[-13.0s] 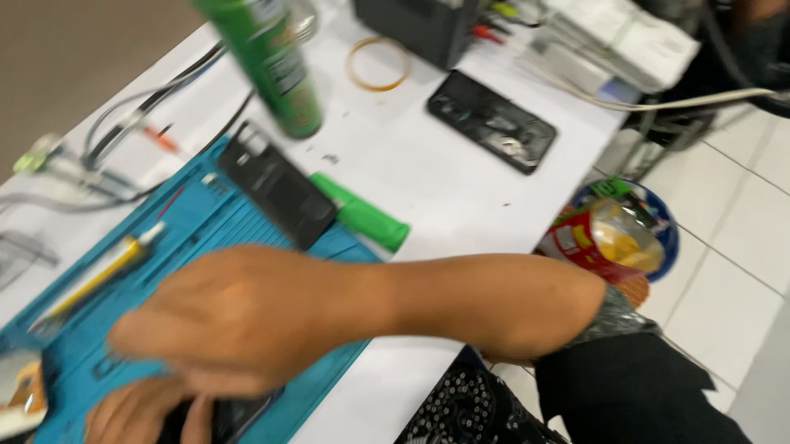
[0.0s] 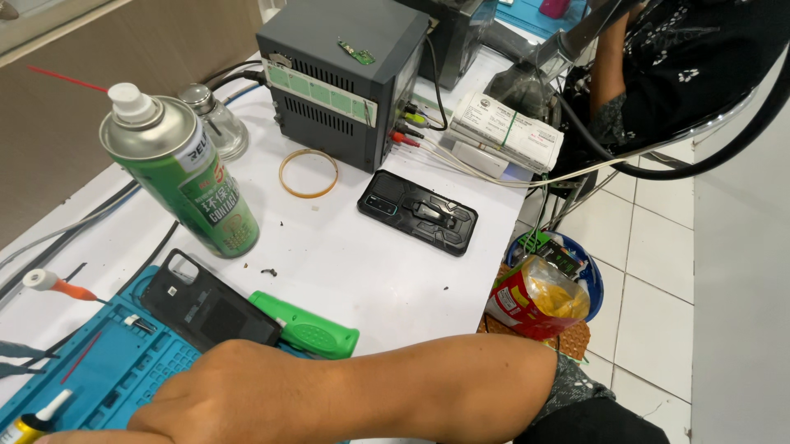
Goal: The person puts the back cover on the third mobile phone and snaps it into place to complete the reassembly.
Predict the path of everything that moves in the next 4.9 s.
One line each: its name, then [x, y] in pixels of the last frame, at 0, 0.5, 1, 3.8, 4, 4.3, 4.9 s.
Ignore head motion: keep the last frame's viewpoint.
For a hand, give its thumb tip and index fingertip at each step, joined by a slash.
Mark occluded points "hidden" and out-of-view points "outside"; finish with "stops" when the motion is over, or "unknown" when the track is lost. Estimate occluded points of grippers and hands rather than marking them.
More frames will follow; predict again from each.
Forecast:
right hand: [162, 441]/[161, 442] outside outside outside/[306, 413] [324, 430]/[309, 411] outside outside

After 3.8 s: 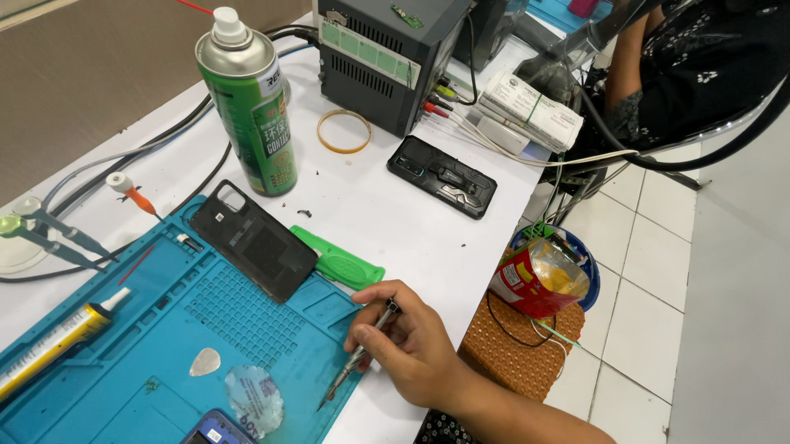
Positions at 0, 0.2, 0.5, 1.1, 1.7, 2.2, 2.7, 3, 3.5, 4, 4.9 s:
blue phone with exposed battery: hidden outside outside outside [251, 408] [263, 402] [265, 405] [257, 402] [262, 397] [270, 395] [229, 410]
silver precision screwdriver: [360, 352] [359, 350] [312, 356] hidden hidden hidden hidden hidden hidden [454, 347] [332, 349]
round plastic film with purple print: [254, 400] [254, 400] [254, 400] [263, 370] [333, 223] [324, 222] [331, 226] stops
right hand: [359, 335]/[355, 309] [372, 319]/[359, 306] [287, 380]/[270, 357] [272, 420]/[251, 364] [340, 251]/[343, 228] [312, 207]/[317, 210] [471, 350]/[491, 364] [461, 393]/[467, 392] [465, 381]/[470, 378] [476, 339]/[436, 327] [316, 353]/[335, 328]

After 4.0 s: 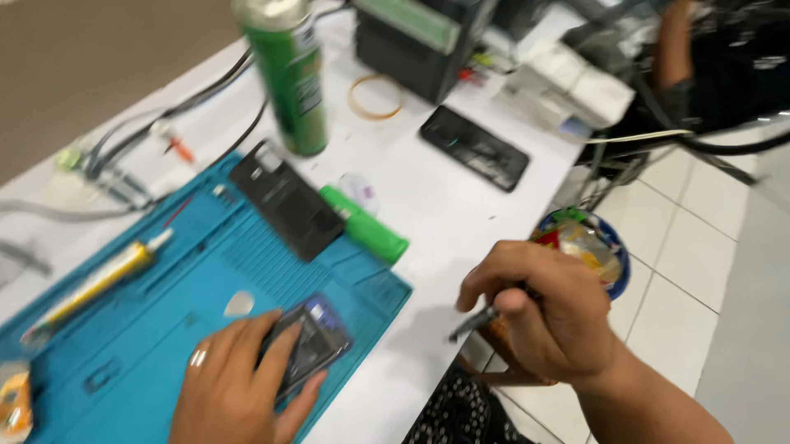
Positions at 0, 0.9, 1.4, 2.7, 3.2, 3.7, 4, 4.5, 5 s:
blue phone with exposed battery: [296, 350] [280, 352] [265, 356] [254, 359] [259, 360] [268, 361] [261, 359] [271, 358] [256, 368]
silver precision screwdriver: [486, 317] [359, 311] [352, 332] hidden hidden [379, 310] [385, 301] [408, 307] [393, 303]
left hand: [322, 382]/[299, 338] [317, 385]/[277, 342] [295, 370]/[306, 338] [360, 409]/[347, 362] [362, 414]/[352, 359] [349, 416]/[345, 378] [338, 374]/[321, 341] [210, 327]/[190, 345] [174, 337]/[173, 323]
right hand: [512, 308]/[467, 296] [343, 313]/[364, 290] [332, 352]/[365, 336] [320, 361]/[354, 329] [369, 341]/[362, 342] [370, 320]/[382, 293] [383, 300]/[401, 279] [405, 305]/[421, 291] [387, 303]/[403, 290]

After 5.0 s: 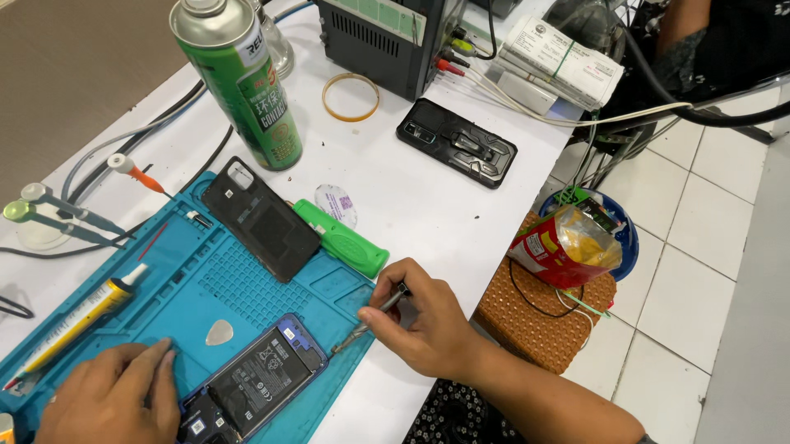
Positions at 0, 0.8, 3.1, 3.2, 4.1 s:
blue phone with exposed battery: [252, 385] [251, 389] hidden [273, 392] [266, 384]
silver precision screwdriver: [370, 318] [390, 292] [381, 292] [380, 289] [273, 310]
left hand: [167, 363]/[165, 349] [286, 437]/[252, 372] unknown
right hand: [365, 319]/[380, 304] [395, 284]/[409, 273] [383, 283]/[395, 273] [384, 281]/[397, 272] [271, 321]/[267, 299]

